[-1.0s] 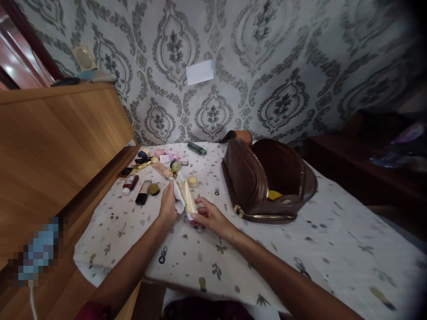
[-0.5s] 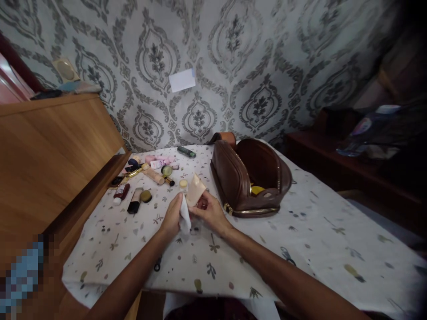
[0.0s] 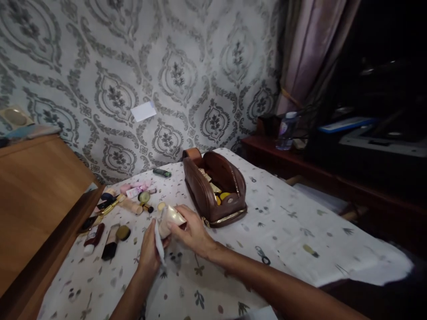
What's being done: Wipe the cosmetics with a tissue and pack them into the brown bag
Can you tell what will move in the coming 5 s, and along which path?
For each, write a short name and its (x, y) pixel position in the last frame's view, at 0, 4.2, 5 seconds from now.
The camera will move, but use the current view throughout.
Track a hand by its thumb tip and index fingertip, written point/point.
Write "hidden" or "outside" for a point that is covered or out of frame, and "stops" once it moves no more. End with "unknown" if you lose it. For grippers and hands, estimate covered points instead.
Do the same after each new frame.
dark green bottle: (161, 172) (161, 172) (158, 184)
left hand: (159, 219)/(160, 224) (152, 232)/(155, 232) (158, 235)/(161, 236)
right hand: (168, 224)/(168, 219) (153, 182)/(155, 182) (163, 190)/(168, 188)

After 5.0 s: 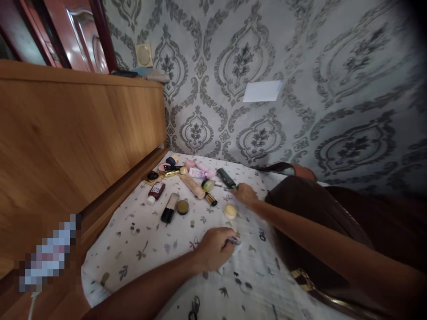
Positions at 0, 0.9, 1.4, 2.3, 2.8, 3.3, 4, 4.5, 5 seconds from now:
white tissue: (233, 246) (236, 245) (238, 248) (237, 247) (238, 246) (202, 225) (223, 256) (206, 267) (225, 261)
pink tube with silver cap: (198, 172) (198, 172) (198, 172) (198, 172) (204, 172) (242, 222) (258, 296) (253, 294) (251, 272)
dark green bottle: (227, 180) (230, 196) stops
left hand: (228, 244)/(235, 249) (229, 247)/(238, 251) (232, 251)/(240, 249) (231, 247)/(241, 249) (232, 247)/(243, 249) (204, 203)/(204, 201) (230, 237)/(224, 249) (228, 237)/(216, 248) unknown
right hand: (233, 190)/(236, 191) (219, 177)/(217, 176) unknown

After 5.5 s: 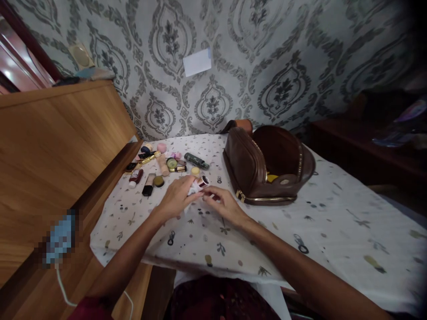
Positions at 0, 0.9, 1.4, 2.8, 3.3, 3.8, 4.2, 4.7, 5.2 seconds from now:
white tissue: (194, 188) (205, 217) (185, 214) (171, 205) (196, 200) (199, 200) (196, 199) (193, 197) (188, 202)
pink tube with silver cap: (201, 183) (183, 203) (196, 205) (189, 199) (202, 198) (202, 198) (191, 196) (198, 192) (196, 193)
left hand: (202, 192)/(197, 188) (210, 189)/(206, 189) (188, 191)/(184, 194) (172, 186)/(171, 190) (195, 181)/(195, 181) (200, 207)/(200, 193) (174, 199)/(176, 193) (189, 193)/(191, 183) (193, 197)/(188, 188)
right hand: (203, 197)/(199, 196) (208, 207)/(209, 202) (206, 210)/(206, 203) (204, 199)/(203, 199) (206, 203)/(204, 197) (205, 203)/(203, 198) (205, 201)/(203, 197) (205, 194)/(204, 194) (206, 192)/(208, 199)

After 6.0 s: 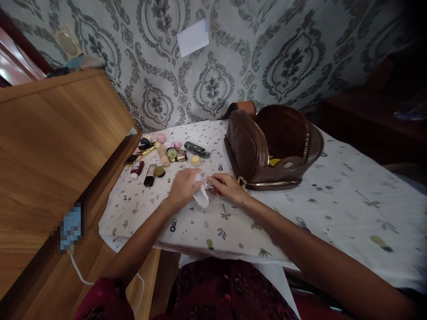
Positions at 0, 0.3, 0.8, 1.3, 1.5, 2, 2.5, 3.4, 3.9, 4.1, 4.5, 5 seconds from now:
white tissue: (202, 196) (197, 199) (208, 195) (277, 205) (246, 198) (239, 191) (236, 194) (237, 195) stops
pink tube with silver cap: (202, 180) (202, 185) (218, 162) outside (426, 86) (333, 85) (296, 111) (260, 123) (259, 126) (259, 126) (261, 127) (265, 127)
left hand: (198, 179)/(197, 171) (202, 191)/(198, 180) (214, 179)/(209, 181) (279, 185)/(265, 195) (249, 182)/(238, 192) (241, 176)/(231, 187) (236, 179)/(229, 189) (237, 180)/(230, 190) (239, 179)/(231, 190) stops
right hand: (206, 178)/(212, 188) (209, 175)/(214, 188) (231, 174)/(224, 174) outside/(388, 130) outside/(396, 112) (335, 88)/(339, 89) (296, 113)/(294, 114) (269, 116)/(258, 115) (266, 118)/(258, 118) (263, 119)/(259, 119) (267, 117)/(262, 119) (273, 119)/(266, 123)

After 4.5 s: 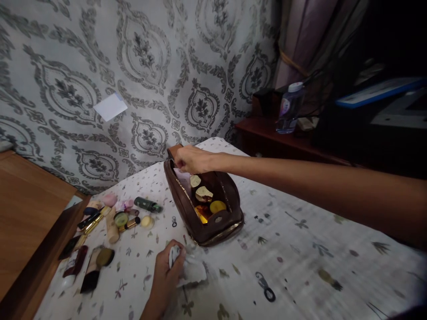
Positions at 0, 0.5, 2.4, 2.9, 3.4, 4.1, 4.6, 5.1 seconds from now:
white tissue: (190, 268) (191, 268) hidden hidden (183, 253) (205, 257) stops
left hand: (184, 246)/(184, 258) (185, 247)/(184, 258) (144, 207)/(151, 198) (146, 206)/(152, 198) (179, 231)/(173, 220) (202, 243)/(187, 231) (202, 244)/(188, 232) (202, 246)/(190, 233)
right hand: (184, 170)/(183, 172) (189, 172)/(186, 175) (240, 225)/(231, 235) unknown

